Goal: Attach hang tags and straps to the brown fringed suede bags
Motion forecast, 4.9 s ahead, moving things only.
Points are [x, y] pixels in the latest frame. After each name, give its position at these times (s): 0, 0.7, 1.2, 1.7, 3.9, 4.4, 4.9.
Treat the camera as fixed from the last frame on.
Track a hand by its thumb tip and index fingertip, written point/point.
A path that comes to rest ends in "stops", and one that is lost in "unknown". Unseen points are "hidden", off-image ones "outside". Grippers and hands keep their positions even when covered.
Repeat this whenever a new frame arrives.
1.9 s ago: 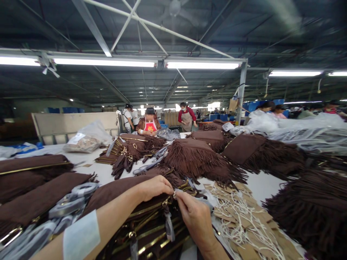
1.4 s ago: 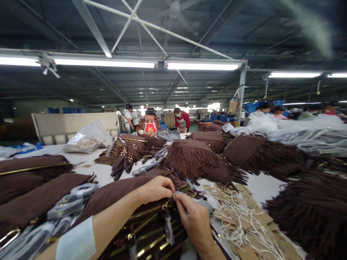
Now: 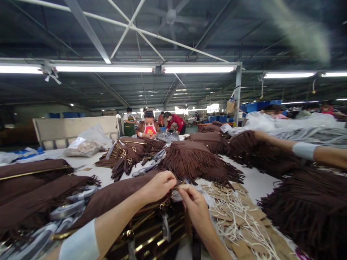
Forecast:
brown fringed suede bag: hidden hidden hidden hidden [138, 182] [138, 172] [140, 186]
kraft hang tag with string: [183, 204] [185, 205] [189, 216] [173, 190] hidden hidden hidden
left hand: [175, 185]/[177, 189] [172, 195]/[174, 198] [171, 189]/[170, 189] [167, 187]/[167, 185] [113, 206]/[125, 204] [113, 174]/[118, 175] [113, 196]/[122, 197]
right hand: [179, 189]/[177, 194] [176, 192]/[176, 192] [182, 191]/[180, 193] [174, 192]/[175, 195] [184, 207]/[184, 200] [179, 213]/[176, 207] [178, 206]/[177, 201]

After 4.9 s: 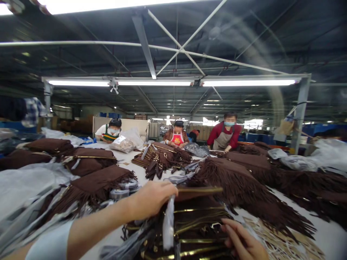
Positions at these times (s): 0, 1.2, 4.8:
brown fringed suede bag: [192, 192] [183, 198] [172, 210]
left hand: [169, 193]/[176, 196] [153, 203]/[151, 205] outside
right hand: [224, 226]/[219, 221] [230, 214]/[240, 219] unknown

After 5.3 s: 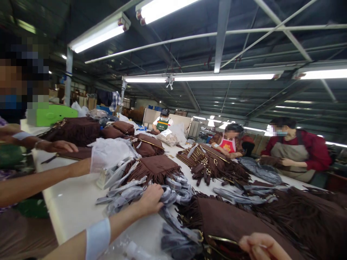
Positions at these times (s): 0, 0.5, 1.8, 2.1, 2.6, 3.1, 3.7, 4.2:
brown fringed suede bag: [239, 227] [239, 227] [239, 227] [239, 227] [239, 227] [262, 236] [264, 234] [263, 232]
plastic-wrapped coiled strap: [167, 196] [183, 215] outside outside outside outside outside outside
left hand: [164, 205]/[165, 198] [173, 234]/[183, 218] outside/[248, 259] outside outside [236, 233]/[237, 230] [236, 212]/[234, 217] [217, 216]/[226, 225]

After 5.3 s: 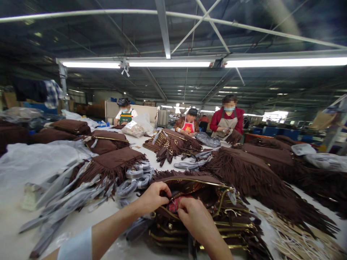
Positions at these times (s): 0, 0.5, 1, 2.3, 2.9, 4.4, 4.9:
plastic-wrapped coiled strap: [192, 250] [186, 244] [181, 249] [178, 253] [178, 254] [180, 248] [180, 256]
left hand: [165, 202]/[170, 198] [171, 193]/[173, 197] [188, 213]/[188, 216] [178, 207]/[182, 197] [179, 198]/[176, 196] [178, 204]/[178, 212] [170, 206]/[177, 194]
right hand: [183, 209]/[181, 217] [184, 194]/[183, 195] [197, 189]/[192, 191] [188, 200]/[188, 201] [184, 202]/[185, 206] [182, 205]/[184, 216] [187, 217]/[189, 218]

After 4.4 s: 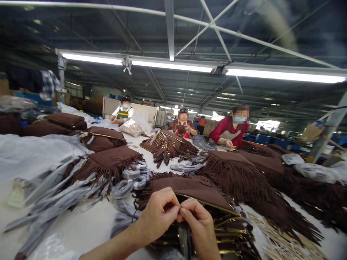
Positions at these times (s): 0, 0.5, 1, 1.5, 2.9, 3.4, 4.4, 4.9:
brown fringed suede bag: [191, 190] [191, 195] [196, 195] [188, 194] [185, 198] [182, 197] stops
plastic-wrapped coiled strap: [178, 253] outside hidden hidden hidden hidden hidden hidden
left hand: [177, 208]/[177, 216] [169, 209]/[176, 197] [168, 184]/[168, 189] [176, 208]/[176, 216] [141, 184]/[142, 190] outside [142, 195]/[136, 203] [144, 203]/[152, 189]
right hand: [181, 209]/[182, 220] [185, 221]/[186, 222] unknown

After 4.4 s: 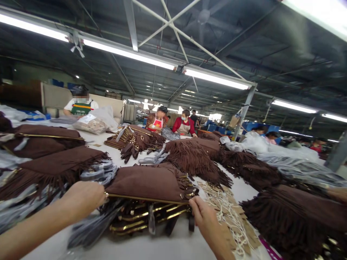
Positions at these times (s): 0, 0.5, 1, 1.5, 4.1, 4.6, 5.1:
kraft hang tag with string: hidden hidden [231, 243] [229, 245] [119, 230] [123, 200] [119, 213]
left hand: [106, 194]/[100, 203] [110, 200]/[119, 186] [125, 199]/[127, 184] [127, 197]/[132, 182] [112, 200]/[103, 214] [111, 205]/[110, 198] [106, 203]/[112, 200]
right hand: [193, 200]/[195, 212] [196, 196]/[193, 204] [231, 238]/[228, 225] [229, 238]/[229, 236] [118, 211]/[122, 214] [115, 196]/[121, 201] [116, 209]/[118, 210]

